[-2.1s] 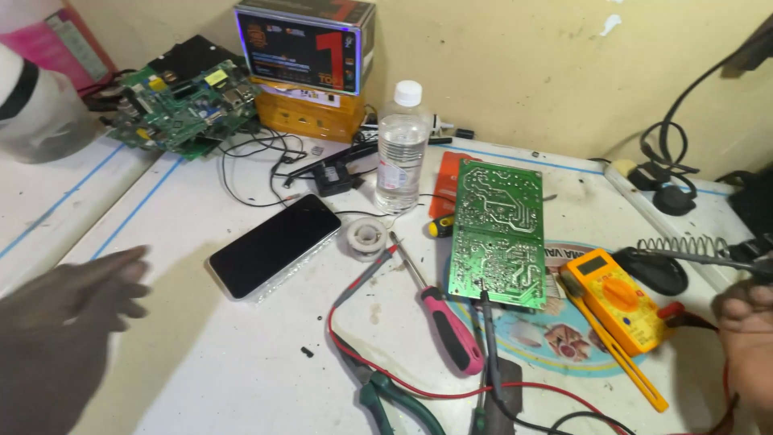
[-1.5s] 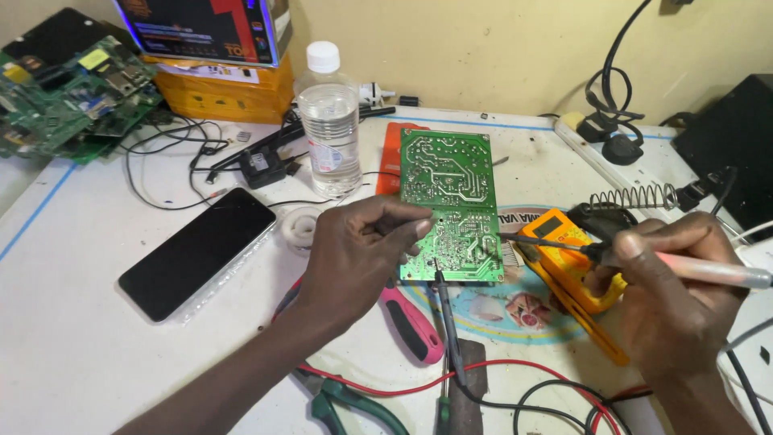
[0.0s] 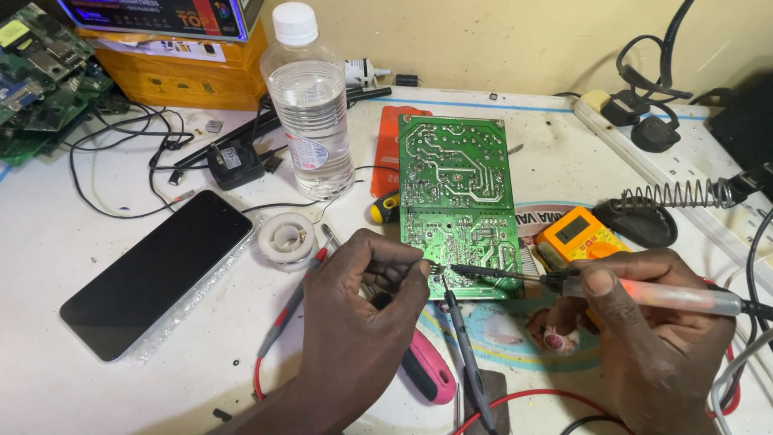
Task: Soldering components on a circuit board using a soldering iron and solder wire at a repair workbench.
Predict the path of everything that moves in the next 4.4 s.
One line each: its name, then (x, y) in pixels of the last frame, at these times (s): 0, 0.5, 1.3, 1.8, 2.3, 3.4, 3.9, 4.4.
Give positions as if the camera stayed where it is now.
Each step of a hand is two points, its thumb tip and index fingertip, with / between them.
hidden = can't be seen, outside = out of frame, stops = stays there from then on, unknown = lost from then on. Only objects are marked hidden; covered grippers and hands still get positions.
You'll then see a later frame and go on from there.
soldering iron with translucent handle: (616, 290) (615, 283) (605, 273) (596, 264) (593, 259) (601, 277) (586, 264) (599, 259)
right hand: (596, 274)/(591, 276) (587, 264)/(587, 274) (596, 255)/(592, 257) (598, 249)/(593, 251) (598, 240)/(588, 262) (594, 260)/(590, 267) (587, 249)/(582, 257) (609, 245)/(606, 255)

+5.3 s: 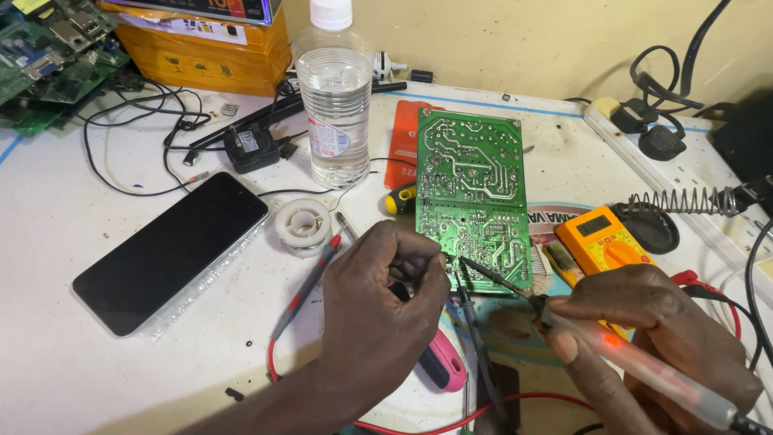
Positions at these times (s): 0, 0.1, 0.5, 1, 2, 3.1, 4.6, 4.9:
soldering iron with translucent handle: (598, 340) (596, 339) (588, 337) (599, 325) (616, 299) (602, 257) (610, 264) (611, 272)
right hand: (560, 327)/(564, 297) (557, 327)/(557, 301) (549, 322)/(544, 303) (557, 322)/(560, 293) (599, 263)/(602, 284) (611, 233)/(609, 258) (622, 243)/(618, 257) (622, 251)/(616, 259)

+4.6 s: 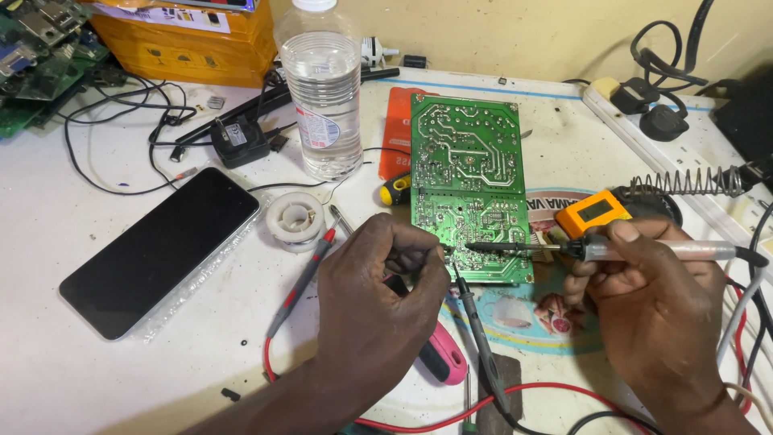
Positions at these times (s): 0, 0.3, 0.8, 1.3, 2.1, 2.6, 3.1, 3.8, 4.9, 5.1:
soldering iron with translucent handle: (610, 250) (611, 259) (620, 268) (620, 266) (663, 264) (666, 262) (631, 256) (621, 264) stops
white spool of solder wire: (295, 219) (295, 219) (295, 219) (295, 219) (295, 219) (294, 221) (338, 240) (413, 285) stops
small metal scalpel blade: (448, 250) (448, 250) (450, 250) (451, 250) (361, 370) stops
left hand: (433, 252)/(432, 263) (434, 254)/(433, 262) (434, 254)/(435, 262) (436, 253)/(434, 262) (366, 288)/(374, 291) (331, 234)/(314, 192) (381, 253)/(387, 203) (422, 298)/(455, 277) stops
right hand: (622, 228)/(619, 243) (622, 237)/(616, 245) (620, 248)/(613, 259) (618, 247)/(605, 263) (658, 237)/(647, 261) (663, 243)/(645, 252) (636, 240)/(623, 244) (627, 251)/(610, 246) (625, 261)/(605, 243) (622, 258)/(600, 238)

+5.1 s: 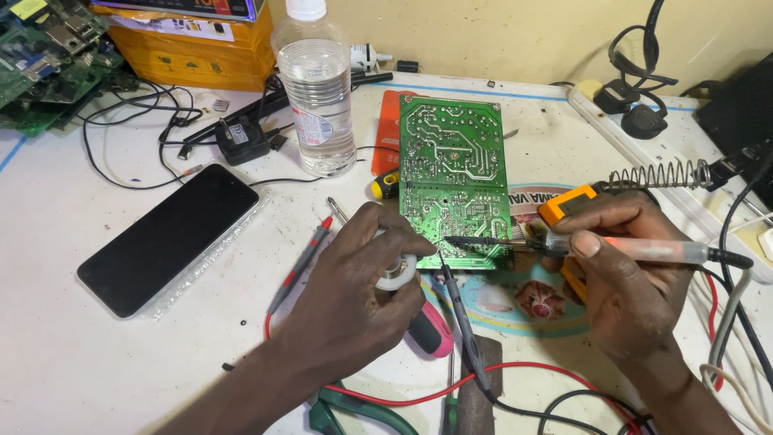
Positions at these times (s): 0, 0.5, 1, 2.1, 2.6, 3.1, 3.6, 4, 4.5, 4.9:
soldering iron with translucent handle: (589, 247) (587, 247) (587, 248) (585, 252) (586, 249) (585, 246) (581, 241) (580, 234) (577, 219) (563, 195)
white spool of solder wire: (394, 266) (395, 267) (395, 267) (279, 236) stops
small metal scalpel blade: (349, 341) (349, 341) (349, 341) (349, 341) (343, 321) (377, 291) (417, 256) (434, 252) (433, 256) (425, 249)
left hand: (406, 277)/(432, 255) (405, 277)/(433, 255) (404, 280)/(432, 257) (360, 319)/(351, 292) (348, 343)/(322, 324) (331, 329)/(321, 335) (395, 253)/(421, 247) (420, 247)/(431, 247) (417, 248)/(426, 240) (415, 246)/(423, 231)
right hand: (587, 240)/(570, 224) (589, 242)/(570, 223) (587, 244)/(572, 225) (584, 249)/(567, 230) (586, 246)/(572, 226) (586, 244)/(569, 223) (585, 240)/(568, 222) (588, 233)/(568, 220) (582, 214)/(561, 209) (575, 188)/(553, 183)

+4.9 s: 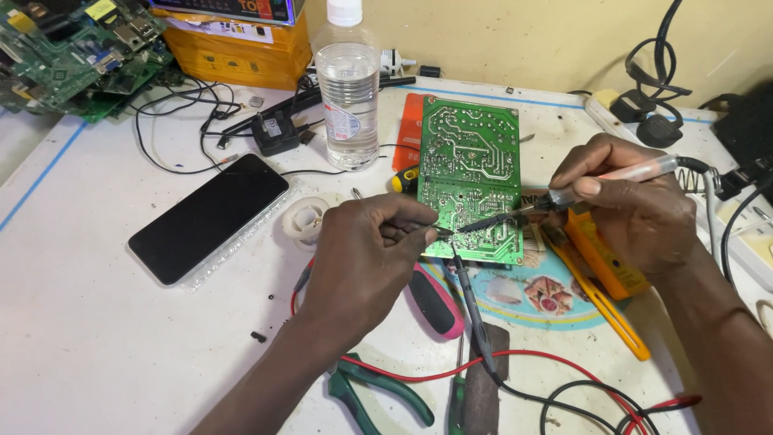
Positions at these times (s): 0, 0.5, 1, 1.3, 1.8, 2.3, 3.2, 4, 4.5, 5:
right hand: (585, 185)/(565, 181) (588, 185)/(563, 181) (585, 188)/(562, 183) (588, 191)/(563, 184) (588, 190)/(561, 183) (586, 211)/(562, 191) (578, 212)/(564, 193) (582, 210)/(563, 190) (581, 202)/(564, 187) (583, 202)/(568, 187)

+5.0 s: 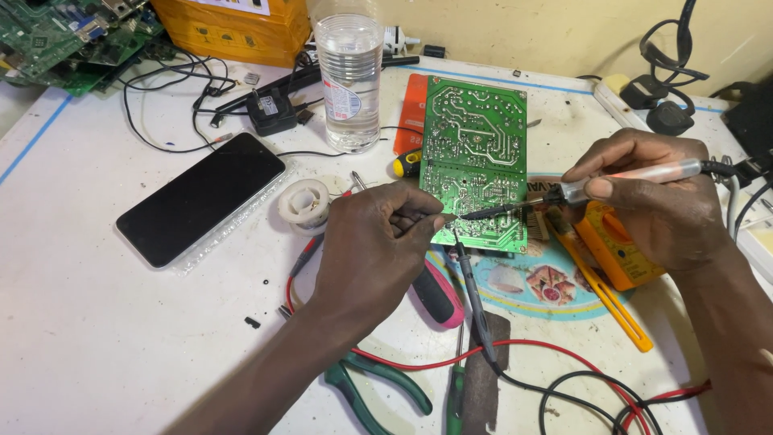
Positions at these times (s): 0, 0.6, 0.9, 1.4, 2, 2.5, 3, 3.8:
soldering iron with translucent handle: (586, 188) (581, 191) (582, 191) (717, 147) (701, 119) (637, 152) (568, 218) (559, 241)
green rectangular circuit board: (475, 164) (475, 164) (475, 164) (475, 164) (475, 164) (475, 164) (474, 162) (479, 188)
small metal scalpel blade: (449, 217) (448, 218) (448, 217) (450, 218) (450, 218) (445, 213) (388, 202) hidden
left hand: (439, 221)/(445, 217) (436, 220)/(443, 217) (436, 222)/(443, 219) (438, 221)/(445, 222) (439, 224)/(447, 218) (439, 220)/(440, 215) (386, 217)/(400, 210) (403, 179)/(405, 180)
right hand: (593, 189)/(578, 173) (592, 183)/(574, 179) (592, 183)/(574, 179) (687, 140)/(703, 135) (739, 96)/(710, 109) (642, 142)/(630, 147) (513, 255)/(526, 181) (512, 250)/(515, 208)

